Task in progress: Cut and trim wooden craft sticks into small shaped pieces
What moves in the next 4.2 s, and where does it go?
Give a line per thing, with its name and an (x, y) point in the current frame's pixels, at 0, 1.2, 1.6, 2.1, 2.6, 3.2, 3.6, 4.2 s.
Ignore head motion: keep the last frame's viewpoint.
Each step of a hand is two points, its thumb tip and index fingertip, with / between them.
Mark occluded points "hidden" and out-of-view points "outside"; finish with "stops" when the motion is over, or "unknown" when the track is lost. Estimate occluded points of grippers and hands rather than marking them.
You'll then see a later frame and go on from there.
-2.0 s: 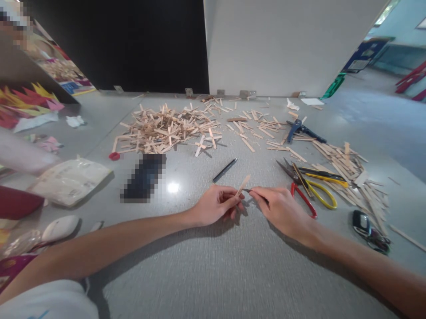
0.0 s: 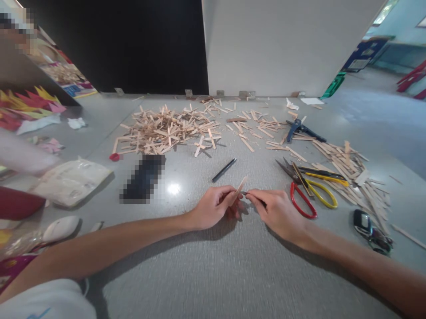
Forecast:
wooden craft stick: (240, 188) (244, 191) (242, 187) (246, 195) (247, 195) (242, 188) (247, 197) (248, 196)
small dark metal blade: (246, 193) (247, 195) (246, 193) (249, 199) (251, 198) (246, 192) (251, 200) (264, 194)
left hand: (246, 191)/(243, 206) (244, 194)/(239, 210) (244, 189)/(240, 203) (243, 201)/(238, 216) (246, 197)/(240, 212) (245, 189)/(238, 203) (245, 199)/(240, 213) (245, 198)/(240, 211)
right hand: (248, 194)/(248, 208) (251, 196)/(252, 208) (247, 193)/(258, 211) (265, 204)/(254, 207) (252, 197)/(257, 216) (249, 192)/(258, 211) (254, 199)/(249, 209) (253, 191)/(262, 204)

